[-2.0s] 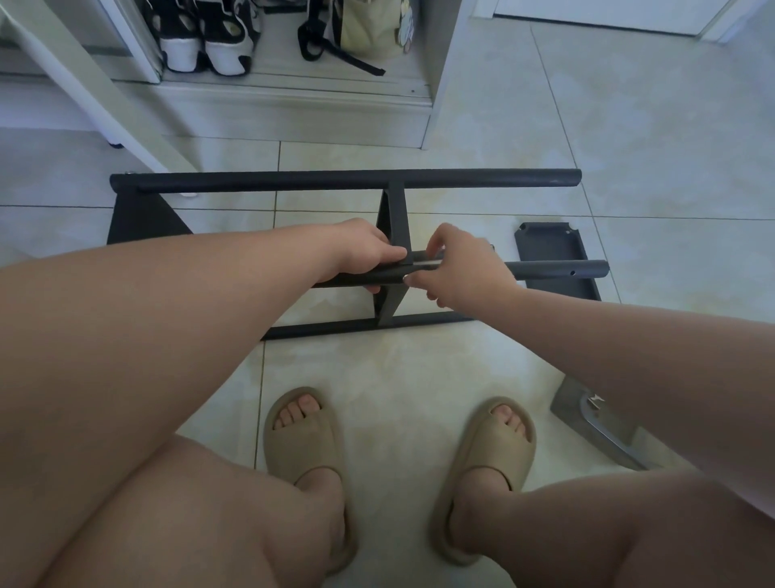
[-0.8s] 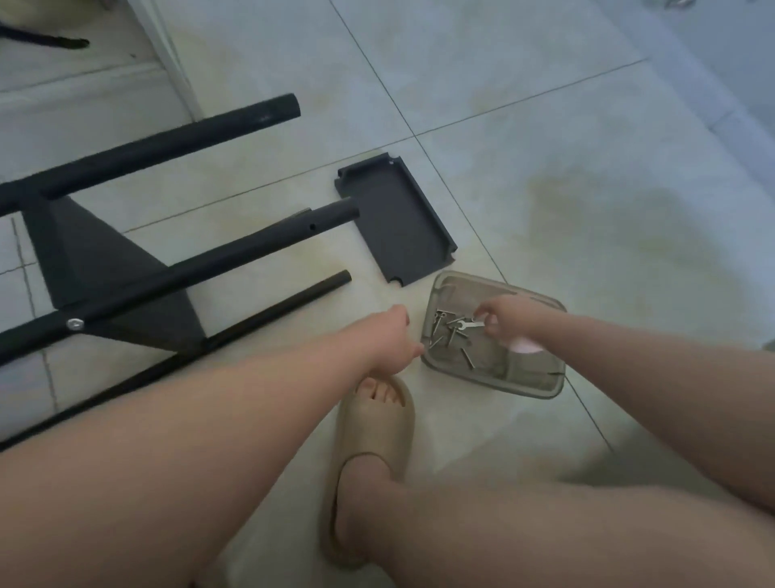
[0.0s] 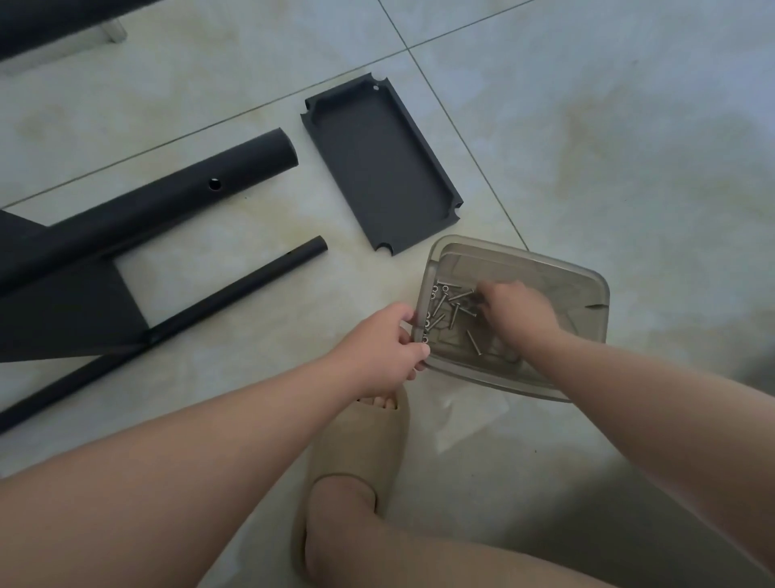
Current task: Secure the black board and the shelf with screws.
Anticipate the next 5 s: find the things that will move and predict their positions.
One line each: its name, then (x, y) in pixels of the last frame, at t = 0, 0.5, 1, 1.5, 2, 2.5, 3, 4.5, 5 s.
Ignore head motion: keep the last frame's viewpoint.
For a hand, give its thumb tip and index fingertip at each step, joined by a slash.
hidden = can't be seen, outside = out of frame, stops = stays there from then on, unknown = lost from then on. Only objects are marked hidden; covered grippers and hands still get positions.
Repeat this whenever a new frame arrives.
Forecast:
black metal shelf frame: (61, 291) (61, 291) (61, 291) (61, 291) (24, 258) (34, 255) (97, 270) (103, 270) (109, 269)
left hand: (423, 343)/(423, 330) (428, 343)/(417, 318) (203, 326)/(208, 349) outside outside outside outside outside/(2, 331) outside/(40, 344)
right hand: (484, 301)/(485, 298) (500, 312)/(490, 306) (363, 228)/(349, 232) unknown

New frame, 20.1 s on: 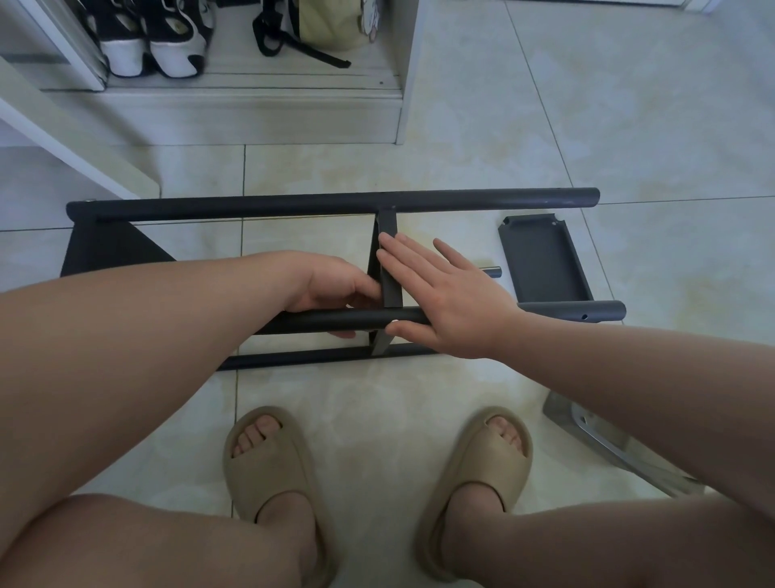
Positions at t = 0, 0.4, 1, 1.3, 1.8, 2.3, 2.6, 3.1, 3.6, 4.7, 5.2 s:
black metal shelf frame: (385, 279) (385, 278) (384, 279) (385, 279) (386, 279) (385, 279) (385, 278) (388, 279) (433, 274) (383, 274) (380, 280)
left hand: (386, 305)/(393, 317) (379, 308)/(393, 312) (380, 305)/(394, 314) (382, 308)/(392, 316) (382, 307)/(390, 316) (382, 307)/(392, 317) (375, 307)/(393, 309) (382, 309)/(395, 316) (436, 299)/(440, 307) (372, 302)/(379, 314) (363, 305)/(330, 324)
right hand: (389, 321)/(385, 248) (389, 320)/(385, 248) (389, 320)/(385, 248) (389, 320)/(385, 248) (388, 320)/(385, 249) (388, 320)/(385, 248) (387, 321)/(385, 248) (395, 321)/(390, 247) (453, 310)/(448, 242) (387, 312)/(386, 242) (450, 321)/(451, 300)

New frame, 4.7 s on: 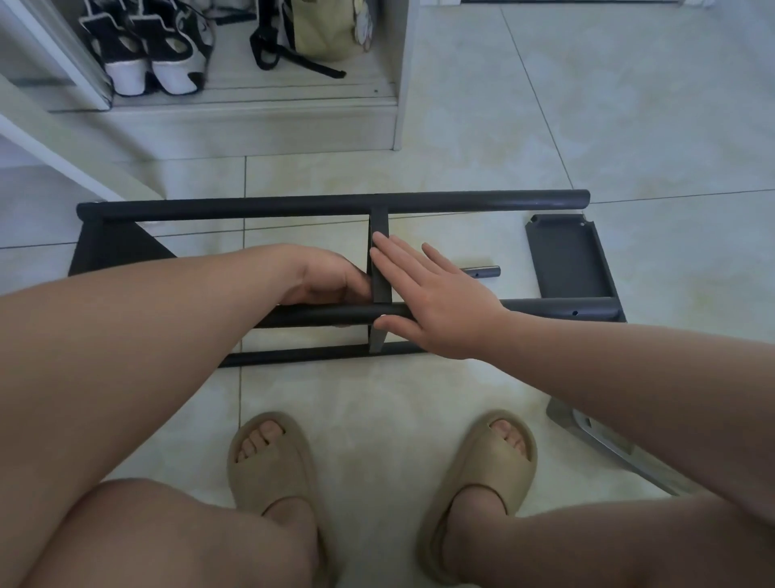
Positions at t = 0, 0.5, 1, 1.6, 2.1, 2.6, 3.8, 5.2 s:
black metal shelf frame: (379, 279) (375, 285) (367, 301) (371, 269) (365, 258) (354, 258) (354, 258) (364, 251)
silver screw: hidden (372, 327) (352, 246) (347, 161) (342, 161) hidden hidden (345, 179)
left hand: (366, 307)/(374, 319) (354, 310)/(323, 330) (303, 263)/(305, 255) (311, 187)/(316, 174) (330, 183)/(323, 159) (504, 296)/(511, 260) (580, 414)/(581, 400) (369, 297)/(360, 320)
right hand: (378, 316)/(377, 247) (442, 323)/(443, 303) (436, 245)/(434, 233) (410, 174)/(408, 168) (407, 180)/(409, 159) (576, 294)/(577, 256) (596, 398)/(585, 396) (401, 337)/(394, 331)

